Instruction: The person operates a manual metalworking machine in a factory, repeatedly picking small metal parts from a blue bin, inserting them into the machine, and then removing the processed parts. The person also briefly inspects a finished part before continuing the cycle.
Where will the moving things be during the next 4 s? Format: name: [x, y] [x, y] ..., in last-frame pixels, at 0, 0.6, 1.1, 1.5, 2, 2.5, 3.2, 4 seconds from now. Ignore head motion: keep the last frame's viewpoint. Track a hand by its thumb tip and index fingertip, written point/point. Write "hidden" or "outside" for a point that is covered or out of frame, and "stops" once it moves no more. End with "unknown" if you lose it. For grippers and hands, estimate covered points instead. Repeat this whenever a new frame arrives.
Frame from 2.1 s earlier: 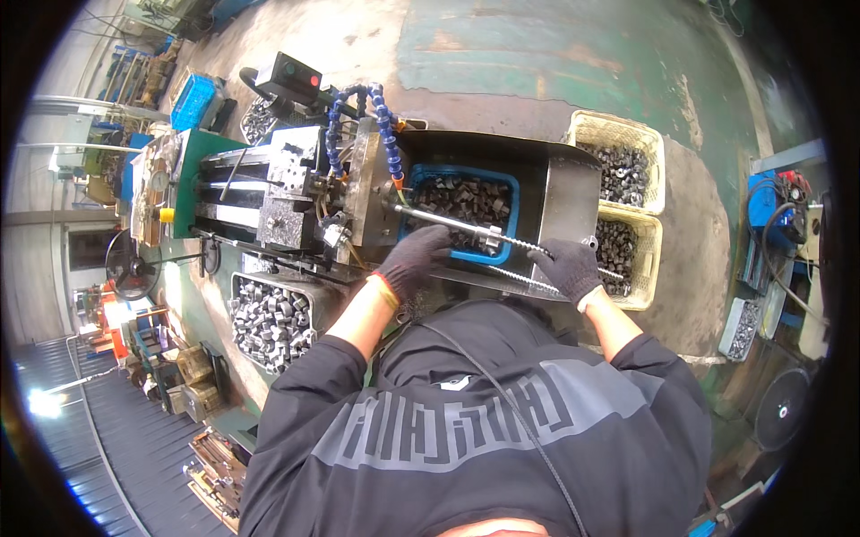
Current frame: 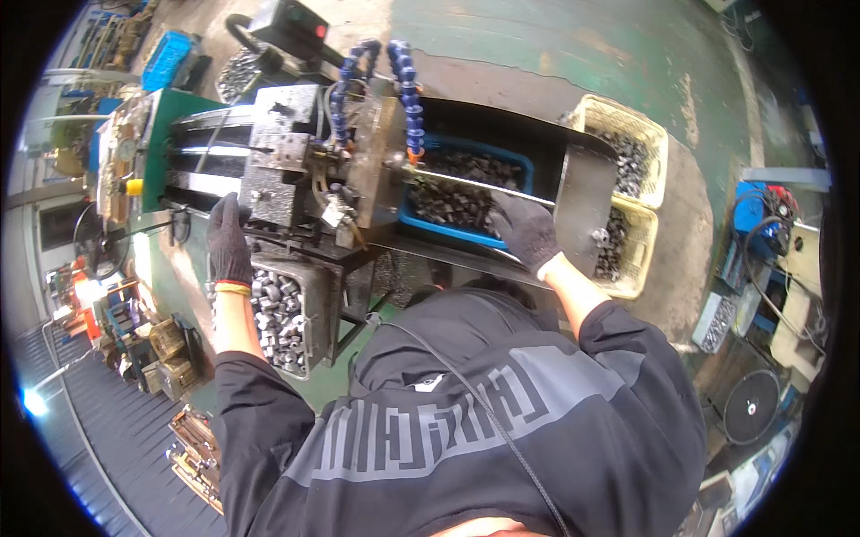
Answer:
small machined metal sleeves: hidden hidden hidden [498, 241] [523, 222] hidden hidden hidden
left hand: [232, 199]/[233, 194] [268, 185]/[267, 194] [268, 190]/[266, 199] [268, 185]/[268, 199] [286, 178]/[283, 182] [297, 167]/[299, 148] [294, 165]/[292, 164] [290, 166]/[288, 161]
right hand: [493, 213]/[496, 190] [495, 233]/[502, 227] [491, 227]/[498, 224] [500, 229]/[497, 235] [509, 229]/[517, 223] [536, 246]/[542, 238] [533, 250]/[537, 246] [533, 247]/[533, 246]

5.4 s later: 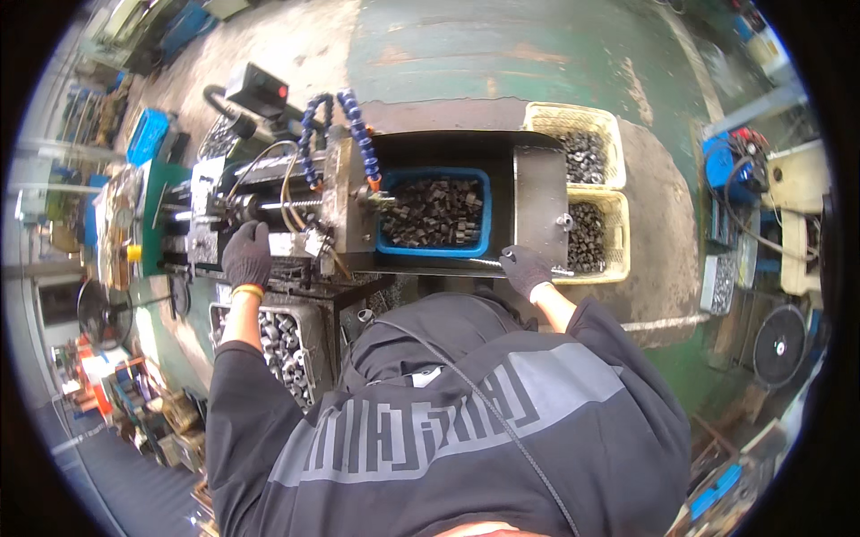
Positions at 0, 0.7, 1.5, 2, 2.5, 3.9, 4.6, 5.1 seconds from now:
long toothed steel broach rod: [306, 204] [306, 204] [306, 204] [306, 204] [306, 204] [306, 204] [306, 204] [430, 206]
pair of small metal sleeves: hidden hidden hidden hidden hidden [301, 309] [321, 237] [327, 271]
left hand: [259, 225]/[254, 227] [251, 226]/[247, 238] [261, 225]/[253, 226] [232, 233]/[228, 230] [202, 240]/[199, 232] [293, 296]/[300, 288] [330, 249]/[321, 222] [328, 266]/[328, 244]
right hand: [501, 257]/[504, 252] [499, 259]/[500, 253] [504, 257]/[507, 251] [506, 255]/[512, 248] [511, 250]/[518, 245] [413, 233]/[412, 223] [572, 221]/[576, 212] [423, 211]/[423, 202]

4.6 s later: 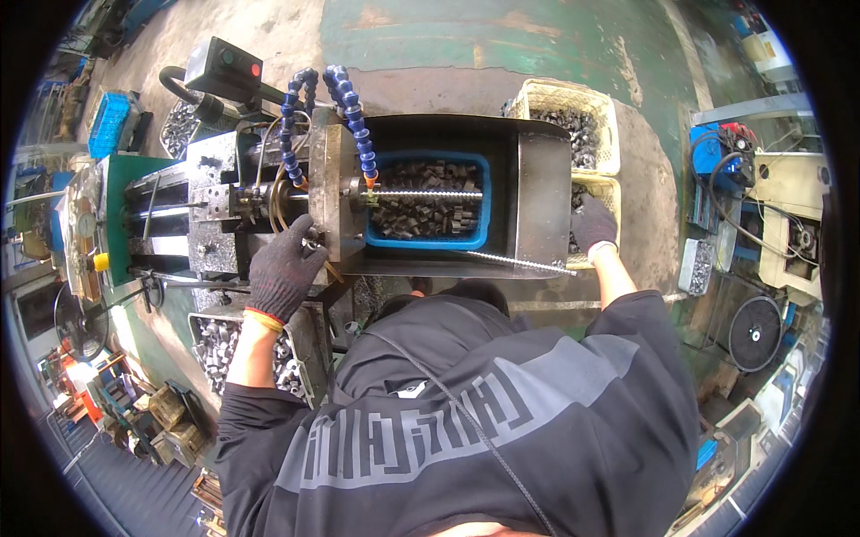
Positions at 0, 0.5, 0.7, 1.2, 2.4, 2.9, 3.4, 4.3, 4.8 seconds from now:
long toothed steel broach rod: [410, 195] [432, 195] [437, 194] [511, 233] [435, 195] [431, 196] [416, 200] stops
pair of small metal sleeves: [313, 242] [326, 283] [340, 286] [364, 239] [380, 192] [371, 193] stops
left hand: [324, 255]/[312, 224] [327, 278]/[323, 252] [320, 273]/[343, 261] [344, 226]/[360, 231] [299, 256]/[278, 240] [319, 232]/[306, 213] [206, 271]/[213, 262] [237, 258]/[241, 250] [237, 250]/[240, 246]
right hand: [575, 214]/[578, 205] [420, 201]/[419, 189] [416, 201]/[421, 195] [532, 240]/[535, 232] [416, 202]/[414, 179] [391, 194]/[382, 188] [458, 240]/[455, 219] [434, 209]/[439, 207] [468, 219]/[467, 228]

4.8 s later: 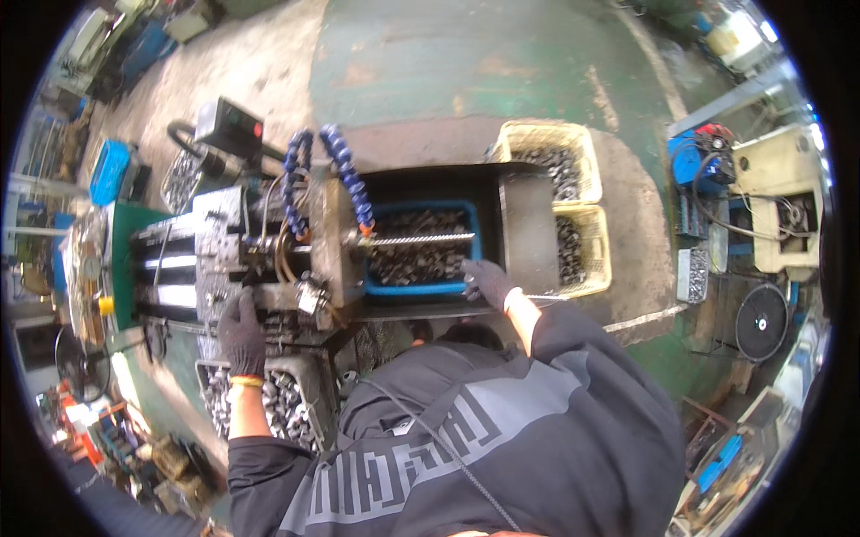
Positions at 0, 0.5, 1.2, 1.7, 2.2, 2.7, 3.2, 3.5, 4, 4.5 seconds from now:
small machined metal sleeves: [470, 282] [498, 265] hidden hidden hidden hidden hidden hidden hidden hidden
left hand: [246, 294]/[248, 290] [248, 259]/[228, 222] [461, 235]/[458, 175] [234, 247]/[216, 227] [243, 277]/[219, 252] [252, 273]/[247, 264] [236, 281]/[229, 260] [227, 285]/[217, 263] [262, 278]/[247, 258] [252, 269]/[239, 253]
right hand: [464, 262]/[463, 271] [479, 264]/[478, 270] [419, 297]/[398, 266] [484, 265]/[484, 254] [502, 273]/[506, 273] [507, 269]/[511, 269] [509, 266]/[512, 263] [511, 267]/[515, 266] [509, 265]/[512, 266] [502, 265]/[505, 266]

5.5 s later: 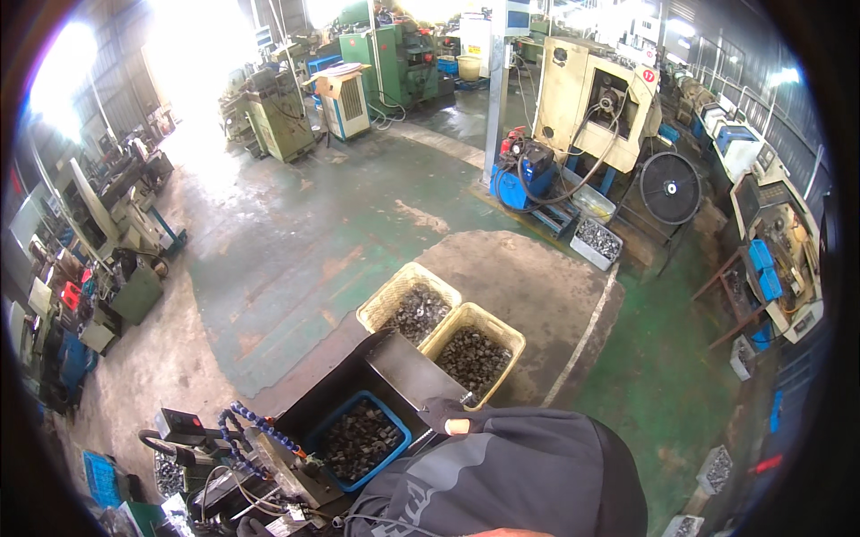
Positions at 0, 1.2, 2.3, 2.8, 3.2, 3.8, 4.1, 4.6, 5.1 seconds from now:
long toothed steel broach rod: [253, 506] [253, 506] [253, 506] [253, 506] [253, 506] [342, 432] [371, 416] [405, 410] [413, 405]
pair of small metal sleeves: hidden hidden outside [297, 534] [299, 505] [296, 514] [304, 515] [298, 452] [306, 447]
left hand: [250, 517]/[247, 523] [229, 529]/[215, 526] outside [309, 533]/[274, 513] [310, 513]/[287, 495] [303, 518]/[304, 511] [288, 508]/[295, 504] [283, 449]/[292, 443] [308, 443]/[306, 436]
right hand: [419, 414]/[426, 410] [432, 416]/[434, 415] [373, 451]/[376, 443] [387, 423]/[400, 419] [437, 379]/[441, 375] [343, 451]/[342, 448] [373, 432]/[380, 423] [412, 420]/[418, 413] [420, 414]/[428, 409]

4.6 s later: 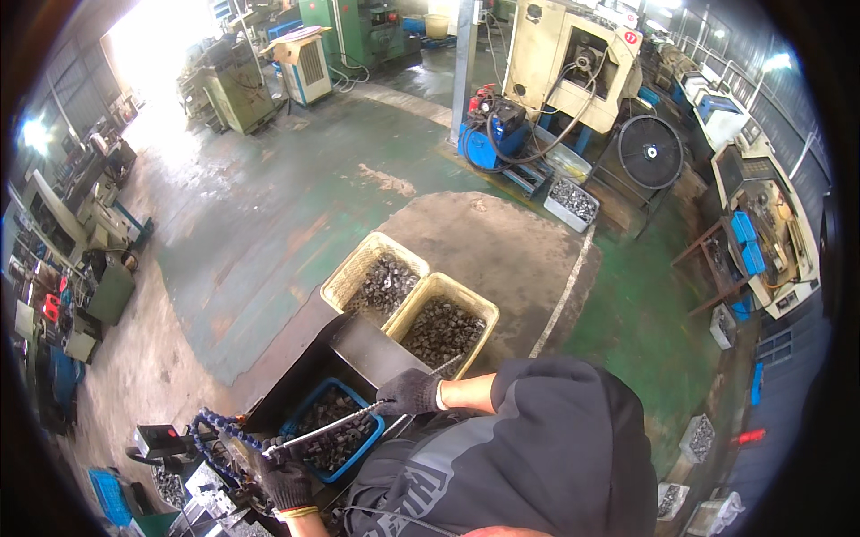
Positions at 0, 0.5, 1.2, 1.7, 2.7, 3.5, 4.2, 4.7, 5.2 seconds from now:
long toothed steel broach rod: [368, 408] [376, 401] [350, 423] [349, 412] [319, 429] [302, 441] stops
pair of small metal sleeves: [271, 452] [277, 447] [267, 462] [348, 414] [295, 454] stops
left hand: [256, 451]/[264, 443] [278, 444]/[275, 436] [246, 461]/[254, 449] [311, 470]/[312, 458] [281, 499]/[272, 495] outside [245, 531]/outside stops
right hand: [378, 413]/[386, 403] [386, 407]/[395, 398] [383, 410]/[385, 404] [367, 408]/[376, 401] [307, 445]/[300, 444] [381, 416]/[374, 407] [353, 432]/[351, 430] [352, 441]/[355, 440] [374, 389]/[378, 395]

